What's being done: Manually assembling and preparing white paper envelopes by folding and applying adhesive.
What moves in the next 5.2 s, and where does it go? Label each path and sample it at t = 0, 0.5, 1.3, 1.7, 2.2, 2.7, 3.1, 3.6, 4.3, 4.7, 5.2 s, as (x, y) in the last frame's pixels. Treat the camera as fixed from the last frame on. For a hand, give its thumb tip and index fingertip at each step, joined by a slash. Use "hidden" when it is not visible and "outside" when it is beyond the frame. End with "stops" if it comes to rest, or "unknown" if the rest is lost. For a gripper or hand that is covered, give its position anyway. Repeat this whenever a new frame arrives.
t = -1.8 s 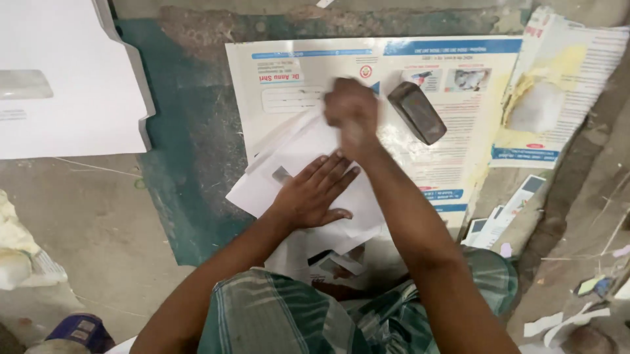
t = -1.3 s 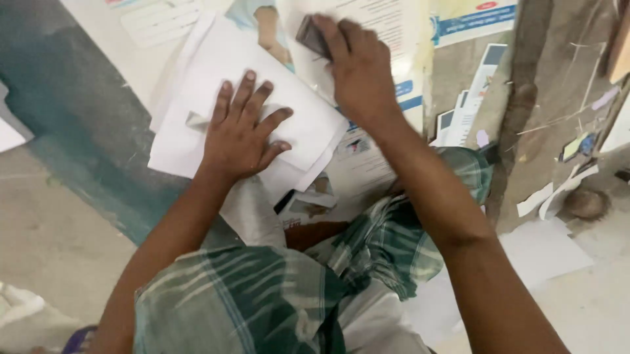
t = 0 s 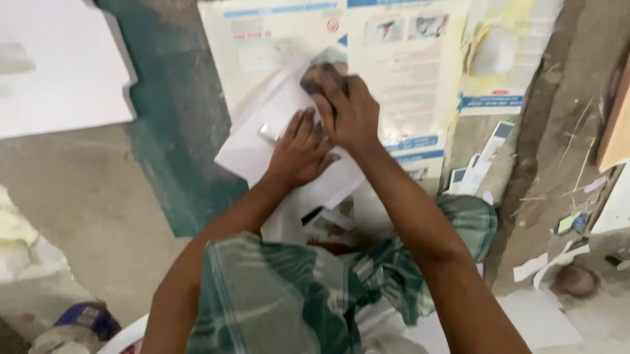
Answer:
stack of white window envelope blanks: (290, 138) (300, 157) (292, 147) (274, 127) (271, 135) (263, 116) (282, 126) (300, 126) (282, 105) (284, 146) (289, 132)
dark rectangular pressing block: (323, 82) (299, 81) (368, 137) (348, 139) (355, 108) (346, 41) (356, 51) stops
left hand: (333, 175)/(329, 148) (354, 181)/(360, 167) (330, 155)/(321, 105) (312, 152)/(298, 100) (338, 206)/(337, 153) (268, 143)/(240, 128) (283, 80)/(299, 81) (262, 104)/(259, 88) (210, 123)/(202, 97) (221, 143)/(210, 123) (267, 146)/(277, 120)
right hand: (315, 105)/(317, 82) (294, 86)/(290, 54) (353, 143)/(355, 123) (339, 150)/(343, 130) (336, 127)/(350, 106) (318, 93)/(325, 68) (324, 133)/(330, 117) (352, 140)/(357, 108) (355, 120)/(363, 92) (355, 131)/(359, 106) (363, 135)/(363, 112)

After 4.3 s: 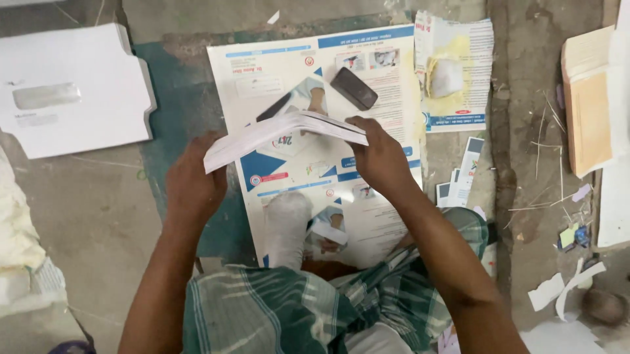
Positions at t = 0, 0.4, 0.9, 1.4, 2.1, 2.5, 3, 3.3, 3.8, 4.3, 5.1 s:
stack of white window envelope blanks: (285, 130) (287, 165) (292, 152) (271, 152) (274, 153) (273, 153) (262, 161) (261, 165) (262, 165) (272, 159) (275, 164)
dark rectangular pressing block: (354, 88) (354, 88) (354, 88) (354, 88) (354, 88) (354, 88) (354, 88) (354, 88) (354, 88) (354, 88) (339, 87)
left hand: (224, 147)/(218, 125) (233, 164)/(224, 147) (273, 164)/(281, 141) (250, 176)/(238, 167) (250, 182)/(244, 174) (283, 153)/(263, 127) (271, 171)/(271, 179) (274, 174)/(273, 174) (262, 209)/(268, 186) (298, 186)/(309, 171) (292, 187)/(304, 173)
right hand: (349, 140)/(354, 116) (349, 150)/(352, 128) (357, 153)/(355, 133) (316, 164)/(321, 167) (317, 160)/(322, 157) (317, 167)/(322, 163) (273, 196)/(262, 149) (279, 207)/(261, 153) (283, 208)/(263, 150) (313, 190)/(294, 139) (338, 115)/(327, 112)

